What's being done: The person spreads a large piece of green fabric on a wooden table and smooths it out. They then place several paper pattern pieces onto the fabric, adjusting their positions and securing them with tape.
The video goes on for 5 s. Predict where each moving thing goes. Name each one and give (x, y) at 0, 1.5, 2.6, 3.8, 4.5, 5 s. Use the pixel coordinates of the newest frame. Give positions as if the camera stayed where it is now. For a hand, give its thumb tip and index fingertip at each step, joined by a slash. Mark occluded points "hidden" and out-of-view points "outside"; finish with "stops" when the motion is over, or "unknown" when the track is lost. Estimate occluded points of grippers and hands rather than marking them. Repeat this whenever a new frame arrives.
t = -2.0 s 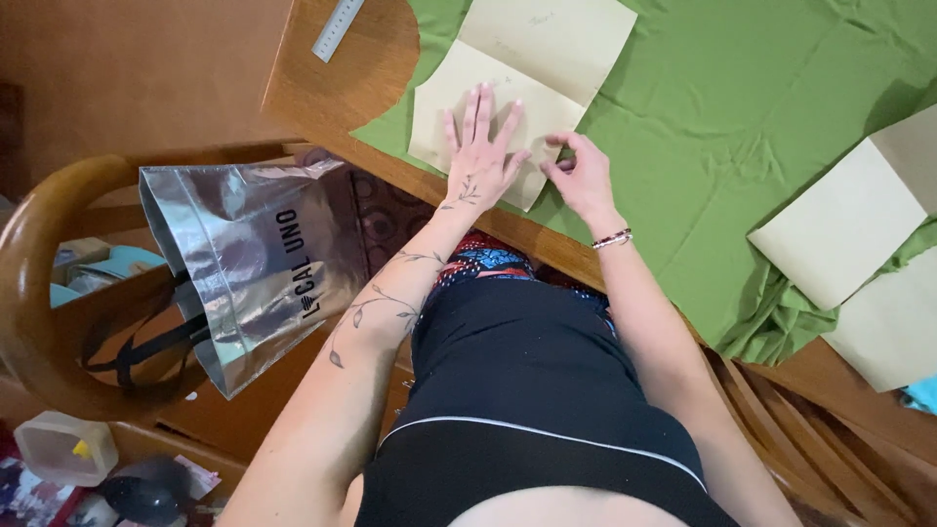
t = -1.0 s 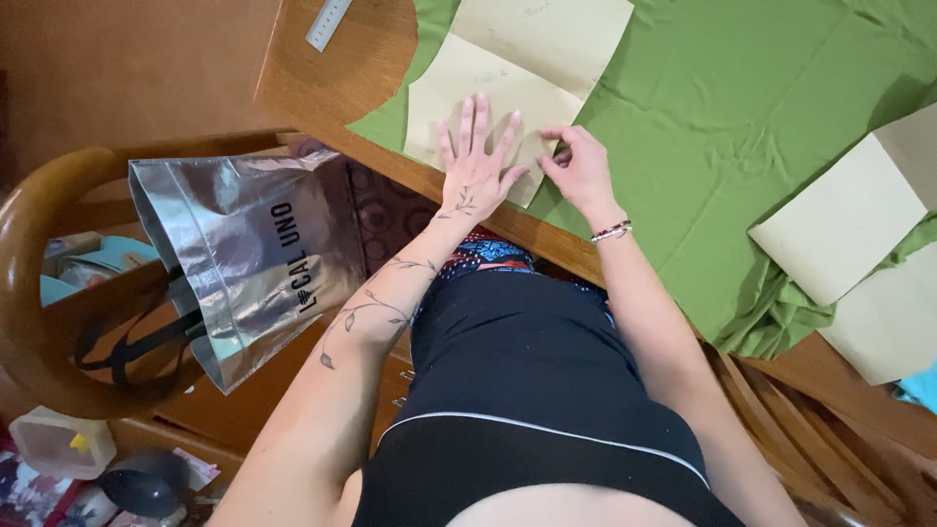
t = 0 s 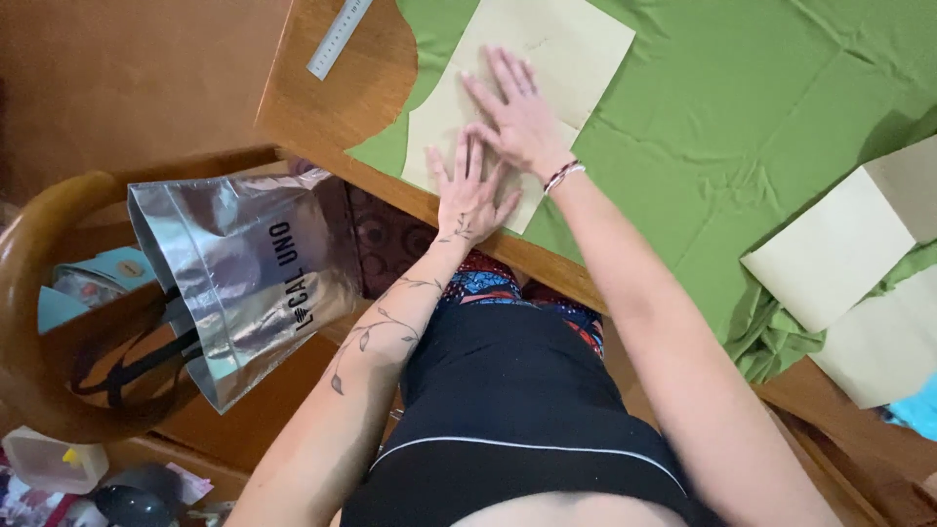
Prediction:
large green fabric: (717, 124) (717, 124) (717, 124) (852, 86) (862, 56) (874, 123)
large paper pattern with curled end: (886, 340) (886, 340) outside outside stops
left hand: (523, 191)/(514, 147) (618, 103)/(604, 5) (639, 114)/(610, 22) (642, 115)/(609, 22) (635, 112)/(606, 23) (613, 112)/(612, 30)
right hand: (463, 122)/(460, 69) (504, 225)/(517, 177) outside (887, 317)/(902, 302) (797, 271)/(810, 251) (864, 385)/(867, 384)

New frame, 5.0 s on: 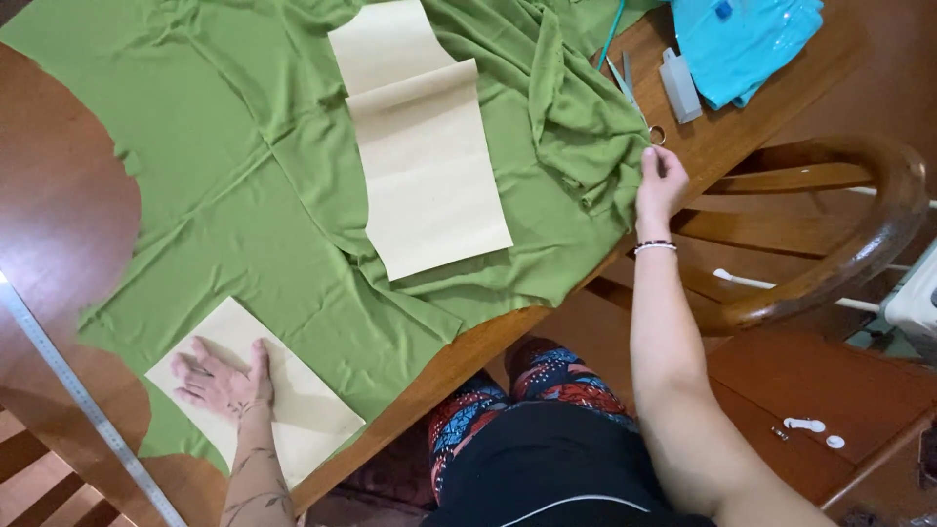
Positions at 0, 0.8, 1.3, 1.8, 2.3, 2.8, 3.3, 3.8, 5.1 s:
large green fabric: (315, 176) (415, 151) stops
large paper pattern with curled end: (427, 173) (418, 175) (373, 169) (256, 233) stops
large creased paper pattern: (388, 47) (388, 47) (388, 47) (391, 167) (402, 166) (296, 213) (304, 223) stops
left hand: (264, 343)/(194, 340) (261, 344)/(189, 339) (260, 345)/(188, 343) (255, 350)/(184, 349) (241, 357)/(175, 355) (234, 367)/(172, 367) (241, 365)/(170, 369) stops
right hand: (647, 149)/(649, 143) (465, 250)/(447, 232) (456, 228)/(435, 207) (420, 178)/(452, 134) (449, 125)/(444, 106) (336, 178)/(331, 152) (379, 200)/(333, 169) (302, 440)/(277, 447) (351, 481)/(318, 459)

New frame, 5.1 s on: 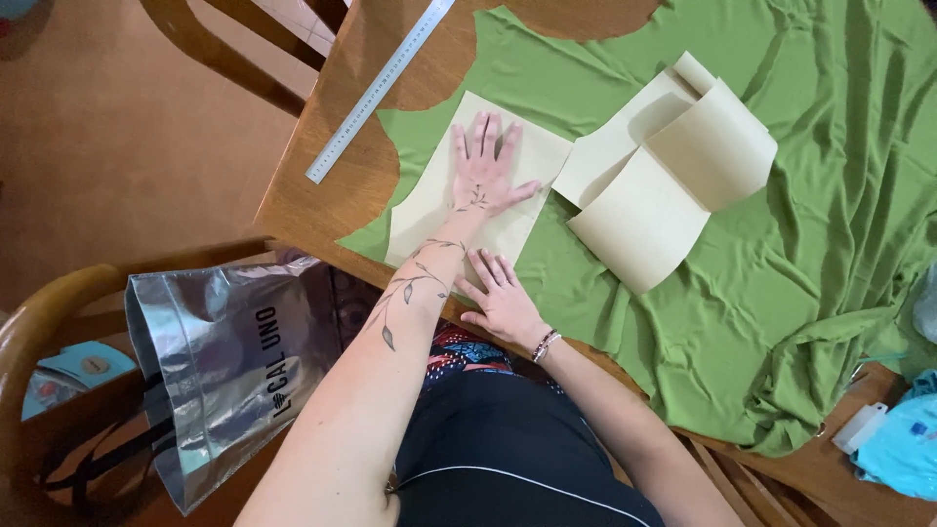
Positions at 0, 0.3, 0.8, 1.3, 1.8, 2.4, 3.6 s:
large green fabric: (747, 242) (747, 242) (747, 242) (747, 242) (747, 242) (766, 223) (839, 225)
left hand: (536, 183)/(519, 123) (538, 183)/(520, 134) (491, 266)/(488, 256) (480, 272)/(475, 255) (529, 264)/(515, 238) (736, 341)/(728, 318) outside
right hand: (456, 320)/(454, 278) (454, 319)/(455, 279) (460, 327)/(461, 290) (459, 320)/(459, 269) (530, 307)/(526, 301) (848, 370)/(851, 363) (843, 326)/(844, 317)

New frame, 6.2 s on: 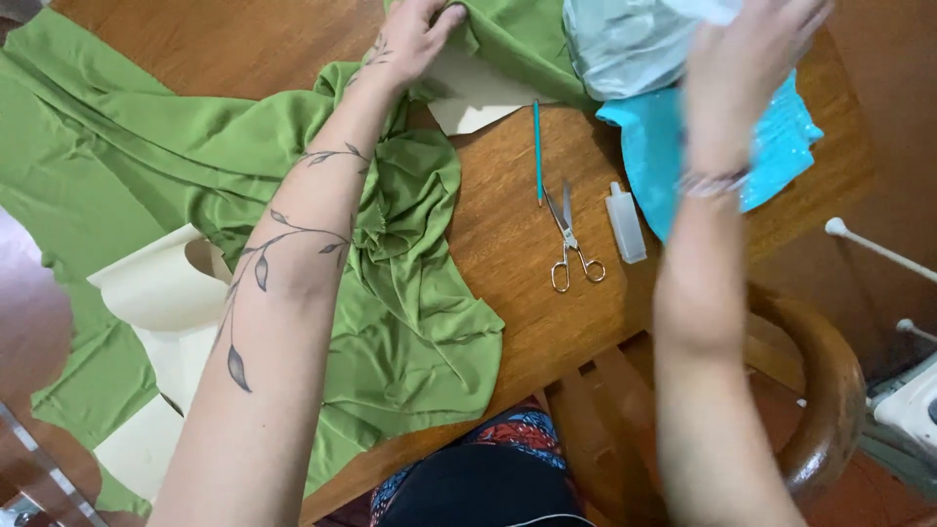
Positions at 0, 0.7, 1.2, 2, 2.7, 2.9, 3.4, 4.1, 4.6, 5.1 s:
small curved paper pattern: (476, 102) (512, 168) (378, 333) (140, 469) (121, 354) (103, 370) (115, 361) (106, 371) (95, 382) (101, 384)
small green fabric piece: (520, 44) (512, 70) stops
white plastic bag: (637, 41) (668, 2) stops
left hand: (460, 7)/(436, 30) (469, 101)/(457, 115) (346, 341)/(357, 320) (123, 498)/(150, 472) (64, 481)/(38, 477) (102, 432)/(74, 427) (140, 395)/(92, 395) (136, 402)/(92, 399) (102, 419)/(69, 413) outside
right hand: (713, 53)/outside (537, 190)/(527, 186) (416, 386)/(417, 366) (108, 507)/(124, 451) (84, 342)/(80, 327) (91, 340)/(82, 332) (100, 340)/(47, 322) (114, 412)/(56, 339) (113, 407)/(46, 337) (105, 354)/(98, 318)

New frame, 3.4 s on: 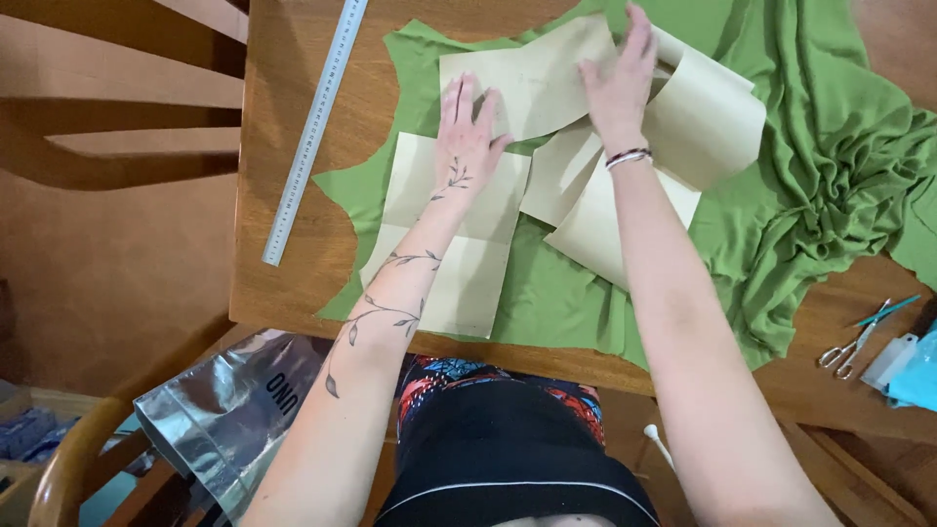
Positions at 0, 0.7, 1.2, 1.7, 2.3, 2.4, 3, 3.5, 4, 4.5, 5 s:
large green fabric: (739, 198) (739, 198) (739, 198) (739, 198) (739, 198) (739, 198) (739, 198) (718, 239) (714, 236) (734, 232) (752, 231)
small curved paper pattern: (527, 85) (518, 84) (514, 86) (519, 94) (551, 113) (621, 131) (890, 316) (899, 330) stops
left hand: (510, 135)/(494, 92) (505, 137)/(495, 96) (494, 125)/(482, 88) (432, 234)/(433, 221) (516, 347)/(523, 343) (527, 356)/(536, 351) (656, 400)/(660, 393) (667, 395)/(669, 380) (687, 410)/(695, 392) (680, 410)/(690, 384) (658, 394)/(659, 374)
right hand: (585, 66)/(620, 12) (508, 131)/(570, 22) (513, 126)/(586, 15) (591, 87)/(641, 59) (615, 117)/(672, 83) (676, 163)/(736, 144) (855, 360)/(870, 369) (755, 319)/(781, 298) (800, 315)/(819, 296) (807, 252)/(824, 238) (770, 252)/(787, 244)

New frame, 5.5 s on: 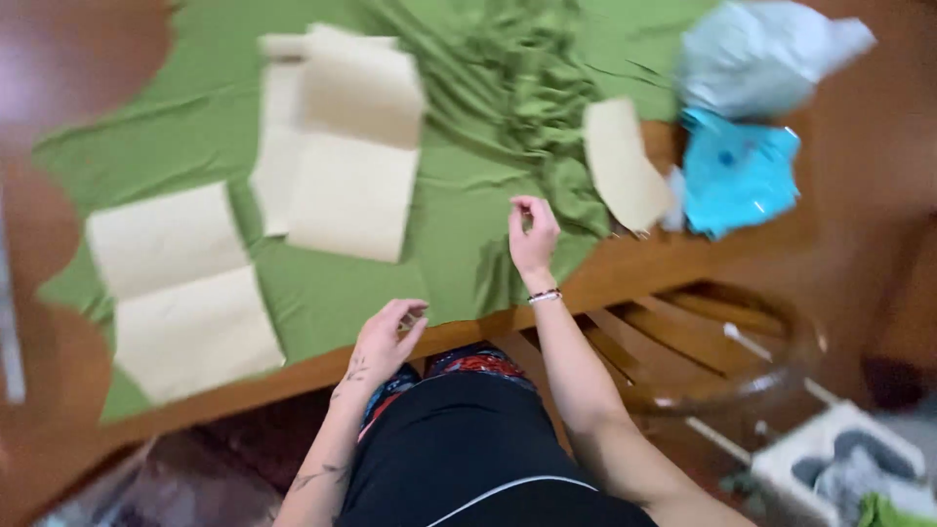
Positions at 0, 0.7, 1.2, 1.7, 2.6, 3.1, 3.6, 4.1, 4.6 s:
clear plastic pin case base: (674, 209) (679, 201) (467, 252) (372, 293) (350, 323) (349, 312) (332, 309) (324, 297) (333, 287)
clear plastic pin case lid: (675, 183) (677, 178) (493, 244) (431, 270) (457, 245) stops
sewing pin: hidden hidden hidden hidden hidden hidden (355, 287) (359, 296) (380, 277)
left hand: (425, 326)/(427, 308) (462, 340)/(463, 323) (457, 302)/(440, 246) (371, 306)/(364, 288) (331, 356)/(336, 324) (357, 323)/(342, 300) (346, 316)/(326, 299) (329, 313)/(313, 289) (326, 313)/(309, 280)
right hand: (520, 210)/(516, 204) (668, 216)/(696, 205) (455, 270)/(469, 242) (409, 295)/(412, 267) (366, 305)/(355, 296) (351, 308)/(343, 310) (359, 288)/(355, 281) (370, 293)/(369, 290) (399, 282)/(390, 276)

